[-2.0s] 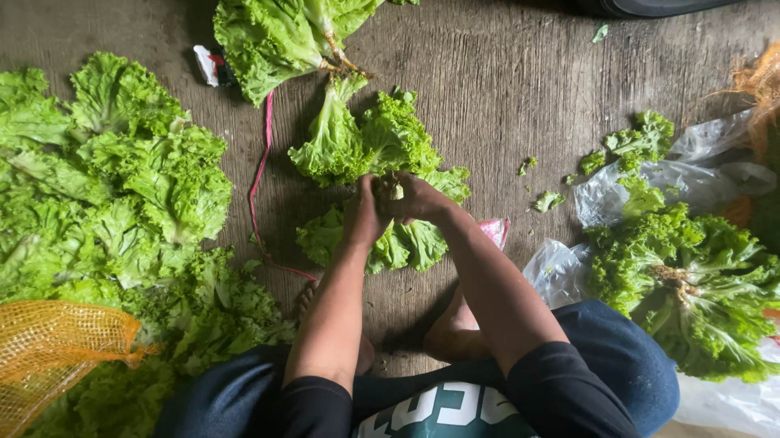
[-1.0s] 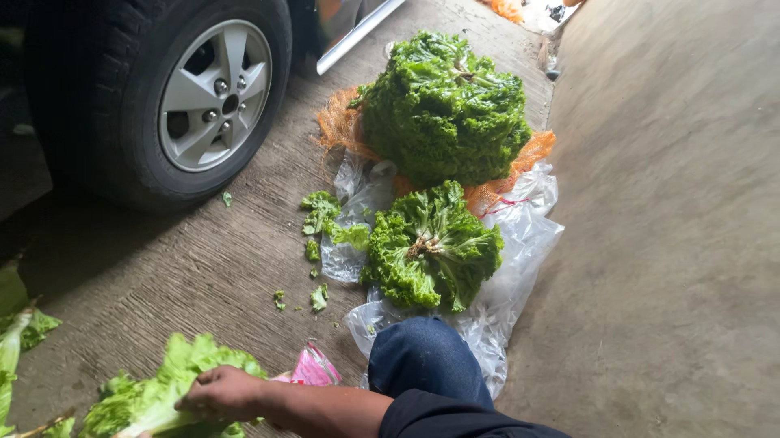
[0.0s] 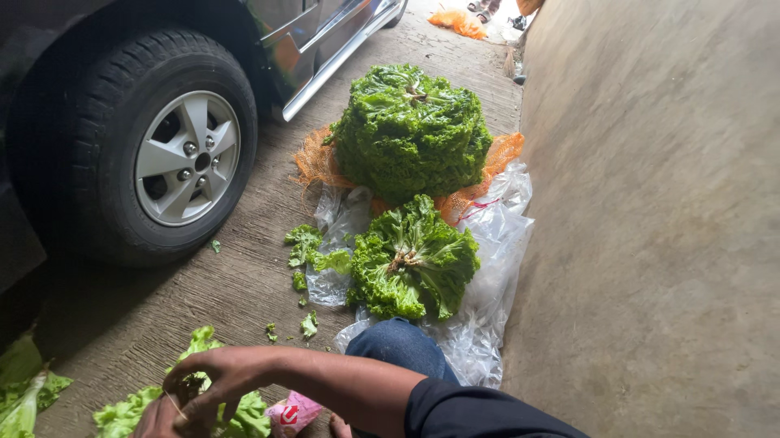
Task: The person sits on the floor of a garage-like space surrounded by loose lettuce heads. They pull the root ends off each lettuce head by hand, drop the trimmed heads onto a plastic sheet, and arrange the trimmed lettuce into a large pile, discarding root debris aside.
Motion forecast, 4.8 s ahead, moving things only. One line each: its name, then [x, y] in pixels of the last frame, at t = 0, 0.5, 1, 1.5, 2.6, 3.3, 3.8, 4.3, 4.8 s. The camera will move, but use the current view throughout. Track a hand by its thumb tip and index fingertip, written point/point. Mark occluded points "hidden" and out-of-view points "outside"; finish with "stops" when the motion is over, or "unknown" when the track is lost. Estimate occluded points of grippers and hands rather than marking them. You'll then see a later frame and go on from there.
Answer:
bunch of green lettuce with roots: [189, 395] [236, 368] [250, 349] [247, 342] [239, 363] [239, 386] [245, 391] [258, 364] [248, 401]
left hand: [203, 398]/[181, 380] [182, 353]/[167, 345] [153, 341]/[166, 338] [176, 342]/[177, 335] [242, 354]/[222, 347] [243, 353]/[167, 335] [242, 350]/[165, 332] [230, 360]/[197, 345] [217, 384]/[187, 366]
right hand: [182, 419]/[159, 386] [210, 401]/[184, 368] [209, 380]/[183, 335] [229, 375]/[237, 371] [236, 359]/[215, 343] [239, 358]/[209, 315] [246, 352]/[213, 308] [250, 313]/[231, 288] [236, 392]/[194, 358]

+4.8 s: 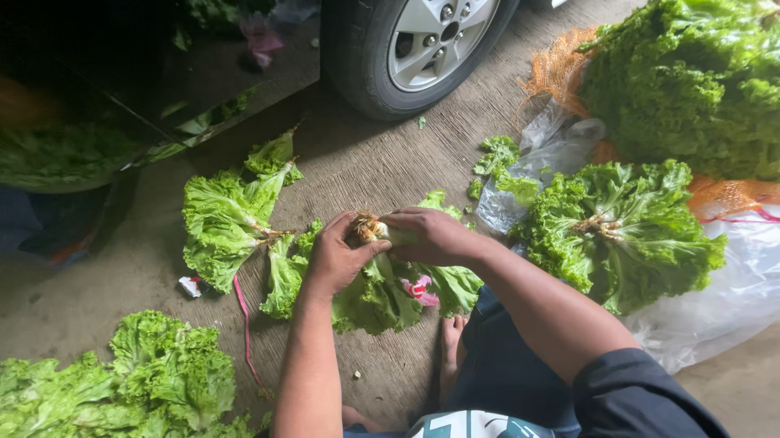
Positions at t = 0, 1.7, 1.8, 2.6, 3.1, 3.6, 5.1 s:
bunch of green lettuce with roots: [400, 270] [448, 206] stops
bunch of small lettuce heads with roots: [290, 268] [290, 268] [290, 268] [267, 349] [251, 357] [253, 375] [300, 376]
left hand: [387, 245]/[373, 219] [269, 294]/[254, 283] [291, 297]/[281, 288] [258, 341]/[258, 329] [238, 356]/[228, 350] [243, 356]/[235, 361] [295, 352]/[299, 358]
right hand: [396, 260]/[379, 216] [407, 198]/[397, 182] [371, 238]/[362, 226] [281, 279]/[275, 271] [244, 246]/[244, 240] [290, 258]/[282, 263] [295, 361]/[286, 345]

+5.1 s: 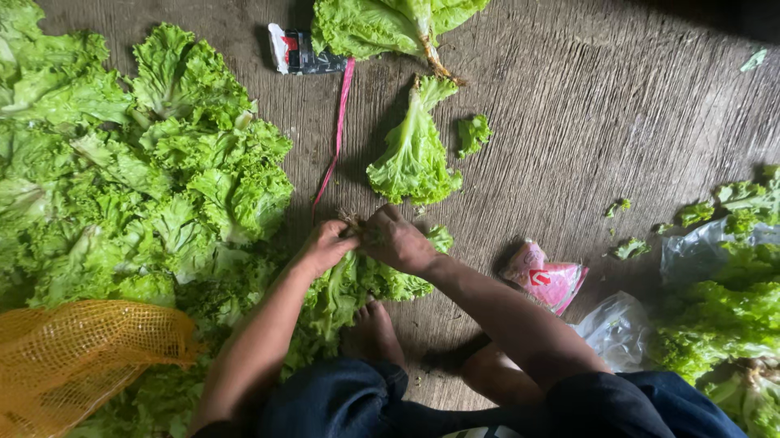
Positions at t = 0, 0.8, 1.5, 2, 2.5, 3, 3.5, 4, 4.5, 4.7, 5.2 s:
bunch of small lettuce heads with roots: [366, 268] [351, 243] [359, 245] [364, 247] [355, 239] [248, 173] [408, 214] [483, 298] [449, 288] [378, 260] [371, 263]
left hand: [371, 235]/[367, 237] [352, 216]/[347, 211] [357, 214]/[354, 215] [361, 213]/[354, 216] [331, 207]/[328, 204] [175, 166]/[159, 163] [324, 188]/[312, 157] [424, 274]/[423, 240] [422, 268]/[417, 229] [387, 244]/[382, 224] [386, 254]/[375, 206]
right hand: [365, 244]/[366, 220] [395, 222]/[401, 194] [364, 225]/[358, 199] [362, 224]/[350, 200] [388, 207]/[385, 183] [612, 264]/[614, 254] [566, 296]/[561, 284] [544, 266]/[545, 255] [621, 252]/[624, 248] [558, 222]/[564, 212] [395, 227]/[394, 220]

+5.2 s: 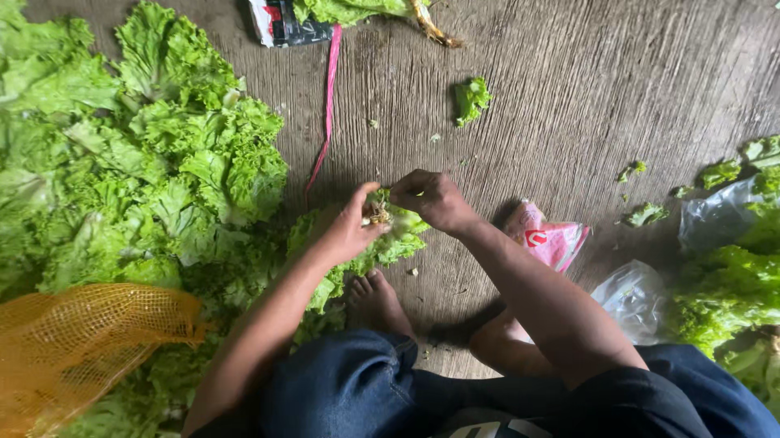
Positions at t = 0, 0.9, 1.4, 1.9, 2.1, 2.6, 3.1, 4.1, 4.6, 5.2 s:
left hand: [388, 228]/[376, 180] [384, 222]/[373, 198] [376, 226]/[363, 177] [393, 232]/[374, 177] [395, 229]/[379, 202] [392, 217]/[376, 196] [390, 215]/[371, 189] [396, 256]/[382, 217] [401, 248]/[390, 215] [396, 238]/[397, 219]
right hand: [397, 201]/[395, 193] [402, 213]/[400, 205] [387, 217]/[385, 212] [391, 202]/[389, 194] [395, 210]/[392, 201] [388, 260]/[376, 250] [464, 190]/[452, 196] [410, 240]/[399, 213] [409, 243]/[396, 212] [403, 246]/[400, 214]

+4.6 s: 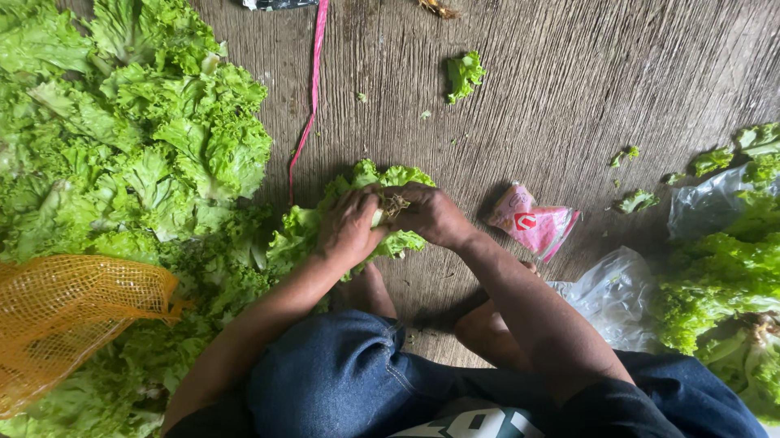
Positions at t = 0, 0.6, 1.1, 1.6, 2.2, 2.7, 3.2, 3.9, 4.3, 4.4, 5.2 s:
bunch of small lettuce heads with roots: [357, 219] [361, 220] [351, 201] [337, 146] [379, 177] [389, 162] [340, 129] [379, 181] [366, 151] [353, 136] [384, 183]
thin rubber band: hidden hidden [379, 199] [384, 191] [394, 177] [394, 185] [396, 182] [400, 179] [431, 176] [440, 175] [421, 183]
left hand: [387, 228]/[376, 194] [382, 217]/[384, 197] [366, 194]/[360, 184] [371, 181]/[370, 160] [378, 162]/[372, 150] [371, 168]/[366, 158] [384, 173]/[379, 156] [395, 172]/[387, 145] [392, 178]/[385, 147] [386, 175]/[387, 148] [394, 182]/[394, 157]
right hand: [395, 223]/[384, 190] [389, 225]/[387, 192] [400, 214]/[411, 201] [424, 219]/[407, 153] [419, 205]/[431, 183] [445, 211]/[451, 196] [438, 229]/[421, 151] [422, 203]/[434, 182] [483, 161]/[471, 150] [460, 194]/[440, 147] [428, 209]/[434, 197]

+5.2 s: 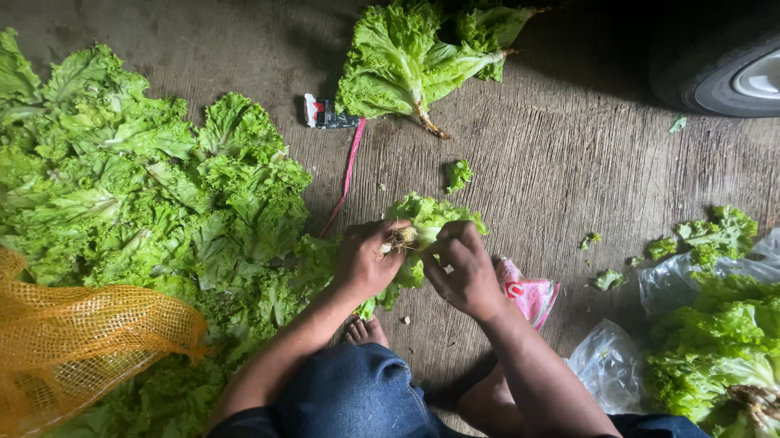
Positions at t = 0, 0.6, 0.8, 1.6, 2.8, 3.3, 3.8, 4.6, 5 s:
bunch of small lettuce heads with roots: [400, 243] [359, 224] [353, 227] [395, 241] [747, 388] [698, 361] [698, 361] [698, 361] hidden
loose lettuce head with long root: [381, 79] [381, 79] [381, 79] [381, 79] [381, 79] [381, 79] [383, 78] [414, 223] [361, 239]
left hand: [406, 245]/[408, 225] [395, 242]/[401, 231] [395, 250]/[398, 233] [382, 244]/[381, 224] [370, 185]/[365, 155] [379, 186]/[371, 156] [346, 268]/[334, 245] [420, 229]/[418, 194] [341, 221]/[334, 207]
right hand: [432, 265]/[437, 256] [431, 261]/[417, 237] [422, 260]/[412, 236] [419, 248]/[420, 218] [770, 436]/[779, 437] [669, 168]/[676, 141] [414, 114]/[422, 93] [442, 199]/[435, 197] [433, 147]/[411, 135]

